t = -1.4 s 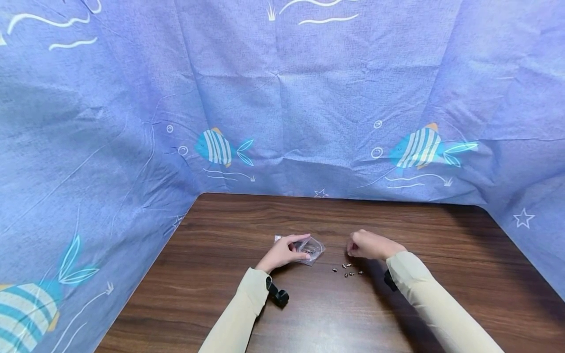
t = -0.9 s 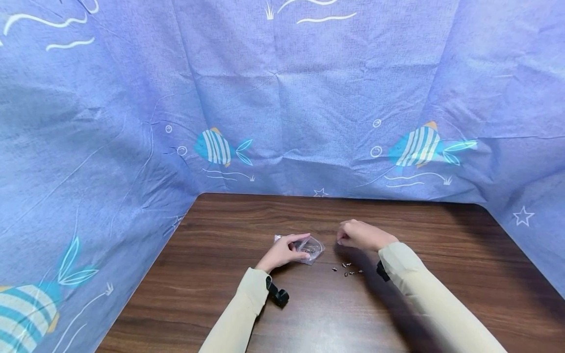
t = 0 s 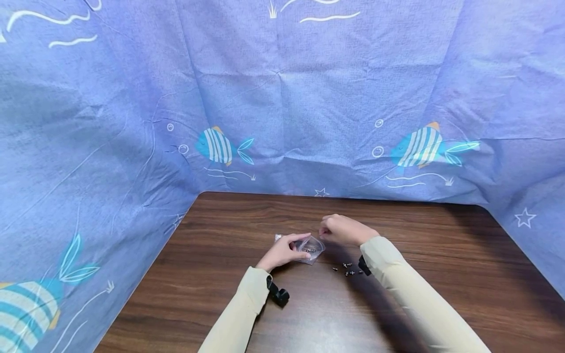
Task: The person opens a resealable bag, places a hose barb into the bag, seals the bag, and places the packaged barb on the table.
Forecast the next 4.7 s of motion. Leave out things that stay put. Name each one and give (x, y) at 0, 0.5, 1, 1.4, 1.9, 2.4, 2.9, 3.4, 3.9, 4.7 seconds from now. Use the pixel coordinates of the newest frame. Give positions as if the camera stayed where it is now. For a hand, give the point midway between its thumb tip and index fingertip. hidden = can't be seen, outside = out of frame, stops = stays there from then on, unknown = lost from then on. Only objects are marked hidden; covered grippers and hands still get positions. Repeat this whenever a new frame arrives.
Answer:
small metal hose barb: (350, 264) (350, 264) (350, 264) (350, 264) (350, 264) (350, 264) (349, 263) (348, 262) (344, 256) (327, 239)
right hand: (324, 239) (319, 239) (321, 242) (335, 248) (347, 257) (351, 266) (351, 267) (351, 266) (347, 258) (328, 240)

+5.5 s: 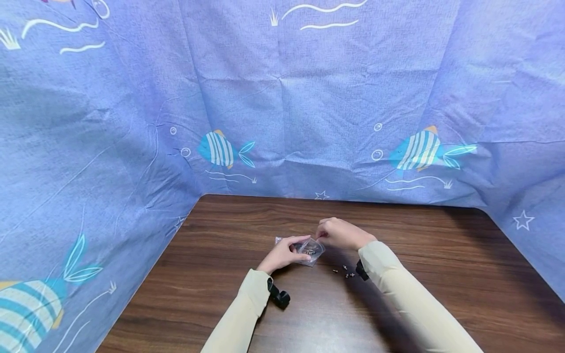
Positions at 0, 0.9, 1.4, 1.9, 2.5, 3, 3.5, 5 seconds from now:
small metal hose barb: (344, 267) (344, 267) (344, 267) (343, 268) (342, 266) (341, 266) (336, 257) (318, 242)
right hand: (318, 243) (337, 259) (346, 271) (347, 272) (344, 272) (345, 269) (340, 260) (320, 246)

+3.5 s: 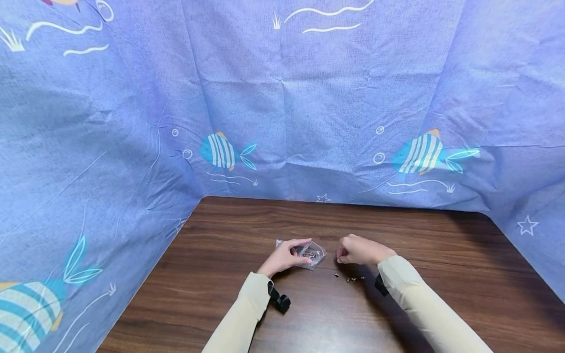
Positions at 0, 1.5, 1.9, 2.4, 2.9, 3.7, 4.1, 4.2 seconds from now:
small metal hose barb: (337, 261) (320, 245) hidden hidden hidden hidden hidden hidden
right hand: (341, 263) (321, 249) (323, 251) (332, 262) (336, 276) stops

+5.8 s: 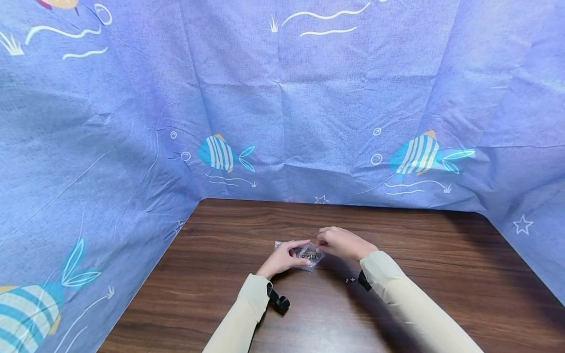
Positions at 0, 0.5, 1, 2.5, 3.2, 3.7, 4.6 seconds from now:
right hand: (318, 253) (318, 250) (321, 251) (360, 279) stops

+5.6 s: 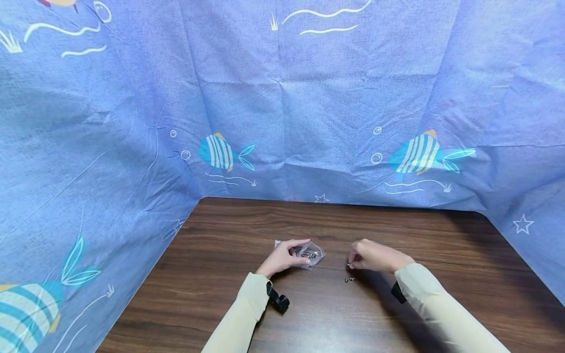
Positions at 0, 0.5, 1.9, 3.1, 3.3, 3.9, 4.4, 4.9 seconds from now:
small metal hose barb: (349, 266) (337, 256) (318, 245) hidden hidden hidden hidden hidden
right hand: (352, 269) (340, 258) (321, 251) (335, 259) (340, 264) (351, 279) stops

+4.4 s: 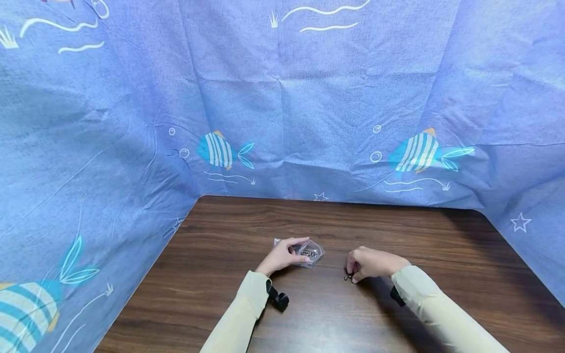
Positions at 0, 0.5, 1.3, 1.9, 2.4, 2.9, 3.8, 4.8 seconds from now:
small metal hose barb: (350, 277) (350, 276) (347, 272) (335, 257) (324, 249) (319, 244) (316, 243) hidden
right hand: (354, 282) (352, 280) (350, 275) (338, 260) (327, 251) (321, 248) (318, 246) (337, 261)

